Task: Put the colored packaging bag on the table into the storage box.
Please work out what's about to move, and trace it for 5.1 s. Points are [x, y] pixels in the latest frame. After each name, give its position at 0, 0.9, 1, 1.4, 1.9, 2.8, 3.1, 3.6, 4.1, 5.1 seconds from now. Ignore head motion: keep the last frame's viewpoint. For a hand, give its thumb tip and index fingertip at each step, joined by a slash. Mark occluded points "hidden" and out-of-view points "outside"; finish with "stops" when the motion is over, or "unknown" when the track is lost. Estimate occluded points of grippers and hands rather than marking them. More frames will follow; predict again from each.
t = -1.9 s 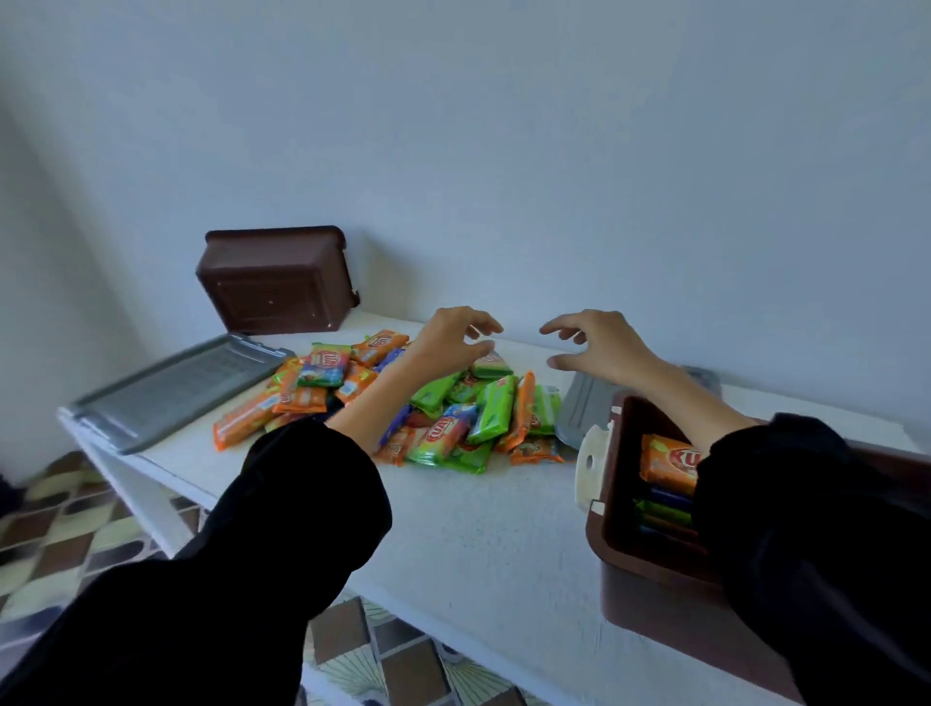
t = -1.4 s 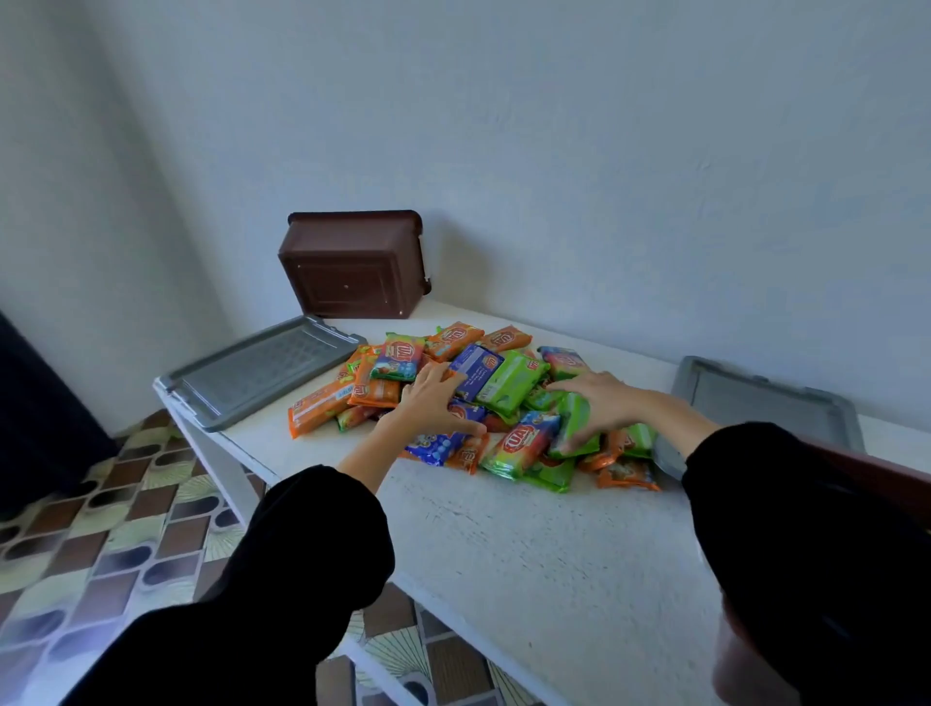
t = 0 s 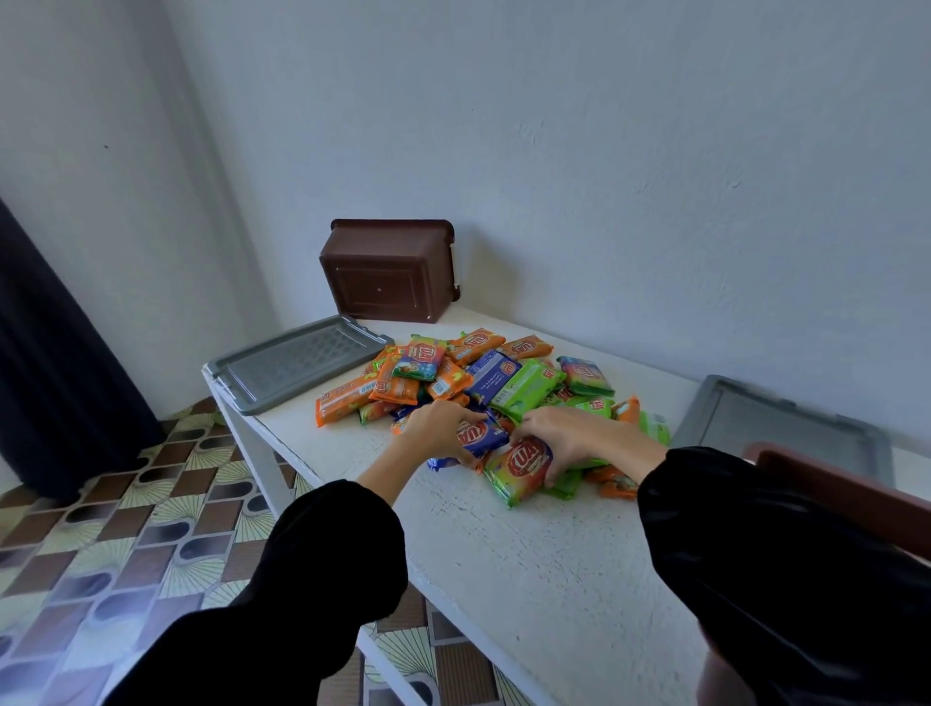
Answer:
blue KUAT packet: [468, 441] [841, 441] [905, 494] [929, 681] outside outside outside [806, 688] stops
rainbow KUAT packet: [522, 466] outside outside outside outside outside outside outside stops
green KUAT packet: [528, 387] [528, 387] [528, 387] [528, 387] [528, 387] [528, 387] [528, 387] [528, 387] [528, 387] [495, 426]
green KUAT packet: [589, 412] [589, 412] [589, 412] [589, 412] [589, 412] [589, 412] [589, 412] [589, 412] [589, 412] [575, 492]
left hand: [480, 458]/[487, 408] [860, 495]/[883, 414] [923, 558]/outside outside outside outside outside/[920, 702] [758, 445]/[776, 431] [552, 386]/[543, 349] [509, 431]/[510, 385]
right hand: [541, 484]/[508, 436] outside outside outside outside outside outside [921, 521]/[870, 456] [596, 405]/[582, 373] [536, 471]/[547, 428]

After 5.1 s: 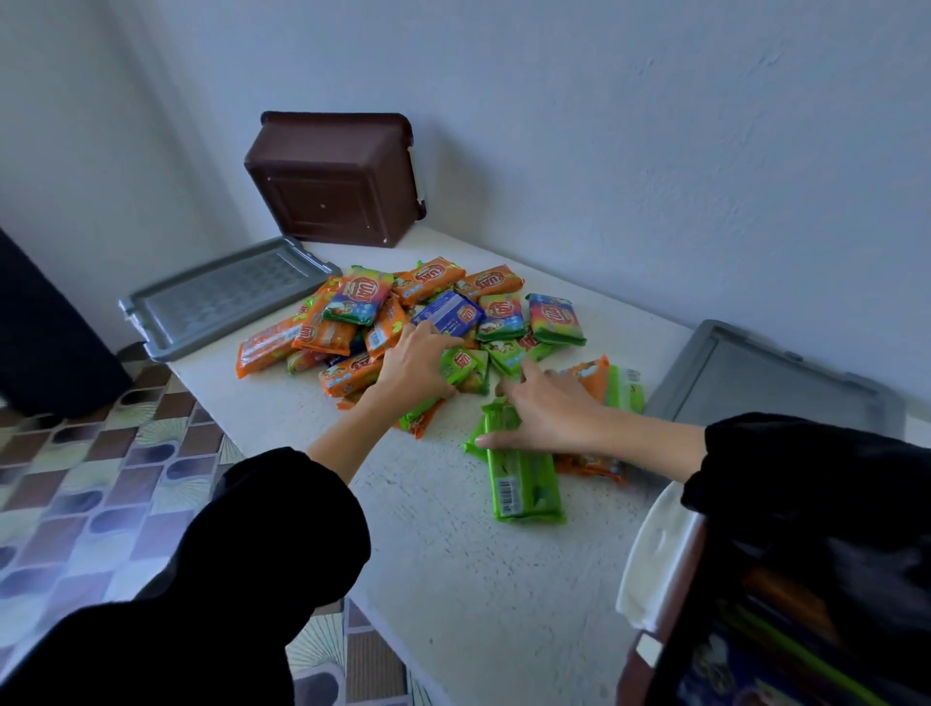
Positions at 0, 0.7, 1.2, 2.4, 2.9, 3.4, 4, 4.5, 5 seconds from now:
green KUAT packet: [442, 380] [430, 387] [509, 303] outside outside outside outside stops
green KUAT packet: [521, 466] [517, 476] [638, 338] outside outside outside outside stops
orange KUAT packet: [585, 386] [585, 386] [585, 386] [585, 386] [585, 386] [585, 386] [585, 386] [585, 386] [570, 428]
left hand: [456, 387]/[461, 331] [452, 398]/[459, 338] [543, 333]/[564, 260] outside outside outside [766, 384]/[749, 364] [543, 438]/[519, 364] [487, 465]/[496, 400]
right hand: [475, 444]/[498, 387] [488, 492]/[484, 416] [597, 360]/[594, 264] outside outside outside [920, 526]/[867, 449] [572, 376]/[560, 334] [571, 416]/[574, 383]

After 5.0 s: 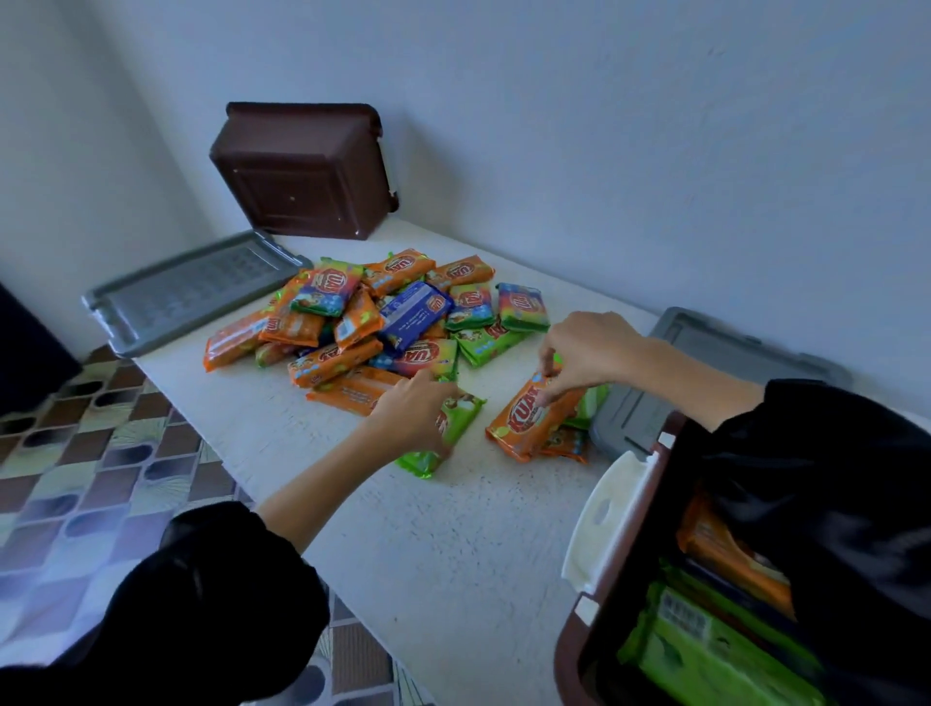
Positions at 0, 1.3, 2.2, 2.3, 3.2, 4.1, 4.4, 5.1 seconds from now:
green KUAT packet: [441, 432] [750, 455] [749, 699] [750, 704] [745, 696] [726, 657] stops
orange KUAT packet: [534, 412] outside outside outside outside outside stops
blue KUAT packet: [410, 314] [410, 314] [410, 314] [410, 314] [410, 314] [410, 314] [410, 314] [429, 319]
green KUAT packet: [586, 405] [586, 405] [586, 405] [586, 405] [586, 405] [586, 405] [586, 405] [543, 388]
left hand: [455, 450]/[464, 387] [765, 529]/[878, 436] outside outside outside/[861, 684] [630, 367]/[639, 340] [469, 303]/[470, 278] [450, 325]/[436, 281]
right hand: [533, 400]/[538, 368] [908, 540]/[880, 391] outside/[892, 699] outside/[874, 692] outside [733, 399]/[714, 323] [559, 323]/[558, 277] [518, 388]/[518, 342]

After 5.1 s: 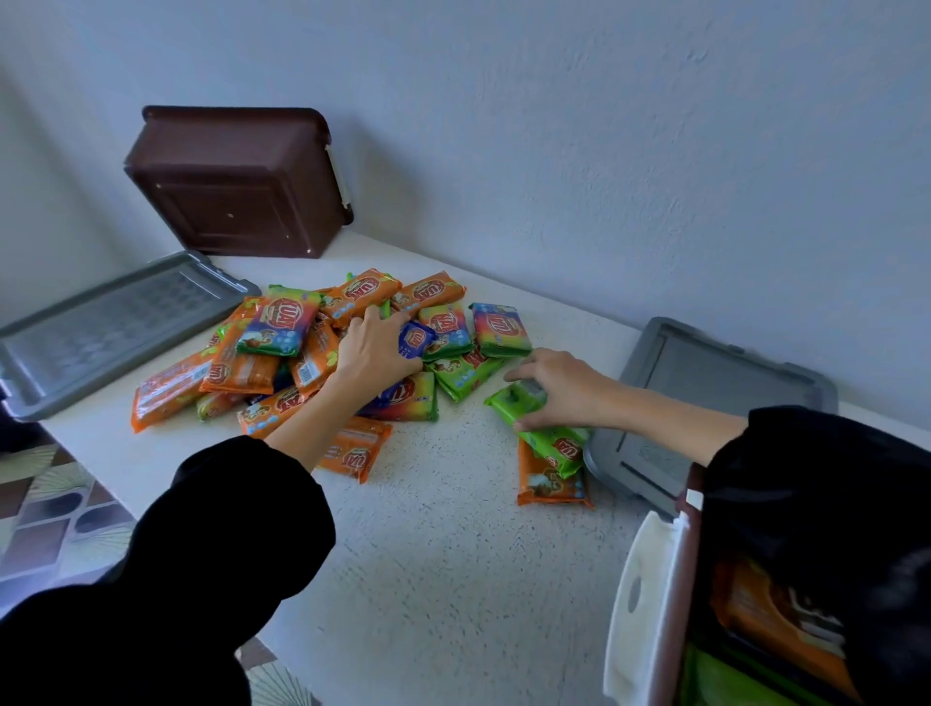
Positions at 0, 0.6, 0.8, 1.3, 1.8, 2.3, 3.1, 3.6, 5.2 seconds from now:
blue KUAT packet: [400, 349] [431, 324] [495, 315] [826, 586] outside outside outside stops
green KUAT packet: [538, 428] [556, 356] [654, 332] outside outside outside outside stops
rainbow KUAT packet: [397, 396] [397, 396] [397, 396] [397, 396] [397, 396] [397, 396] [397, 396] [397, 396] [648, 392]
orange KUAT packet: [550, 473] [550, 473] [550, 473] [550, 473] [550, 473] [550, 473] [550, 473] [550, 473] [848, 419]
left hand: [424, 355]/[405, 307] [452, 342]/[436, 275] [516, 343]/[520, 261] outside outside outside [623, 393]/[634, 362] [421, 405]/[419, 342] [687, 455]/[731, 355]
right hand: [508, 426]/[501, 372] [527, 363]/[526, 291] [617, 343]/[608, 256] outside outside outside [701, 454]/[687, 359] [518, 434]/[530, 373] [830, 466]/[784, 341]

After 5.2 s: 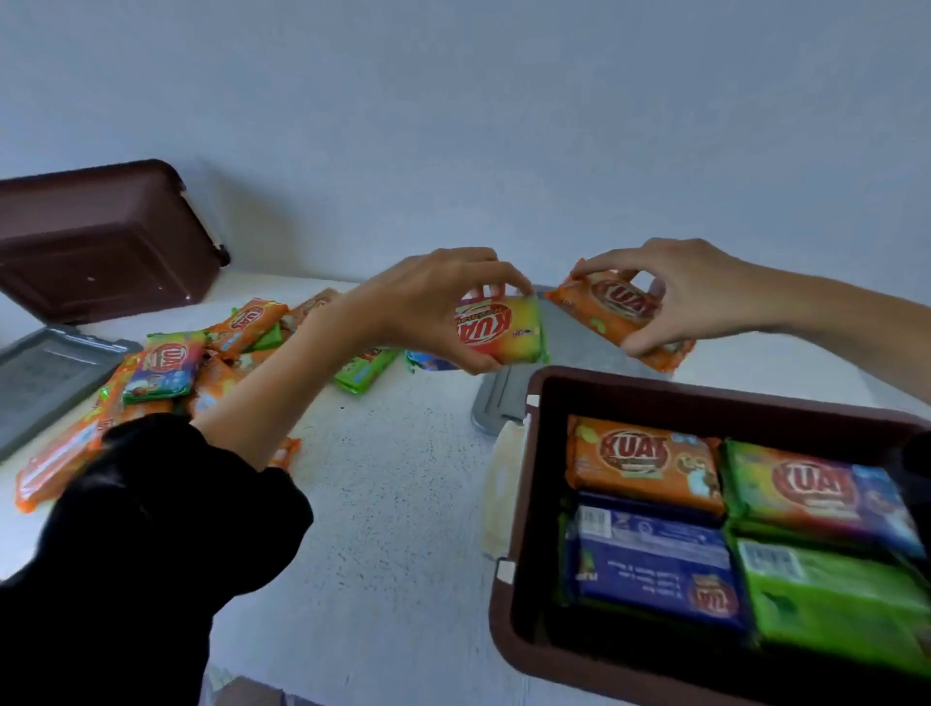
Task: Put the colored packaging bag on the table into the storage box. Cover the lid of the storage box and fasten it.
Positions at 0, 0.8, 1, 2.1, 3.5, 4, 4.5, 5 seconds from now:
rainbow KUAT packet: [480, 330] [657, 552] [657, 557] [648, 546] [648, 546] hidden hidden hidden
orange KUAT packet: [623, 314] [778, 532] [826, 599] [829, 585] [829, 585] hidden hidden hidden
gray plastic box lid: [560, 354] [560, 354] [560, 354] [560, 354] [745, 218] [746, 459] [751, 476] [754, 493]
left hand: [509, 366]/[531, 288] [732, 617]/[764, 512] [748, 634]/[769, 516] [573, 313]/[549, 290] [723, 185]/[664, 99] [726, 427]/[650, 359] [695, 429]/[637, 438] [715, 428]/[709, 385]

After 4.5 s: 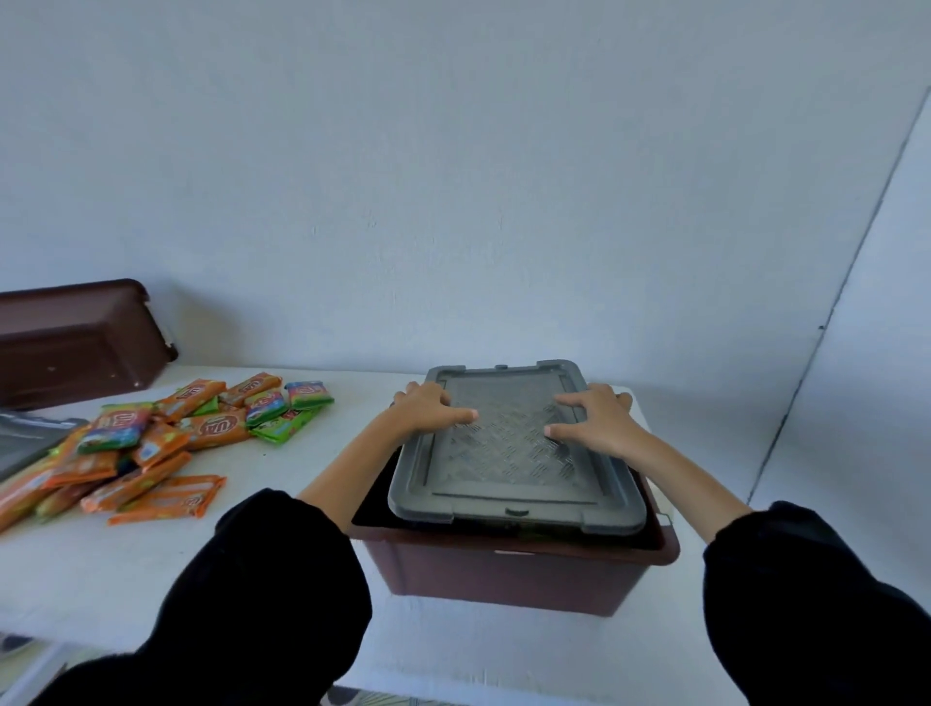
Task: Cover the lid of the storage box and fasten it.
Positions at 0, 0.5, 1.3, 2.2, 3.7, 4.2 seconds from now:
gray plastic box lid: [511, 441] [511, 453] [511, 460] [513, 469] stops
left hand: [478, 416]/[436, 417] [489, 415]/[496, 397] [462, 412]/[455, 381] [467, 426]/[446, 380] [484, 431]/[468, 386] [477, 433]/[468, 382]
right hand: [535, 431]/[550, 397] [532, 459]/[561, 414] [546, 428]/[537, 401] [573, 445]/[610, 407] [584, 419]/[631, 394] [539, 447]/[578, 409]

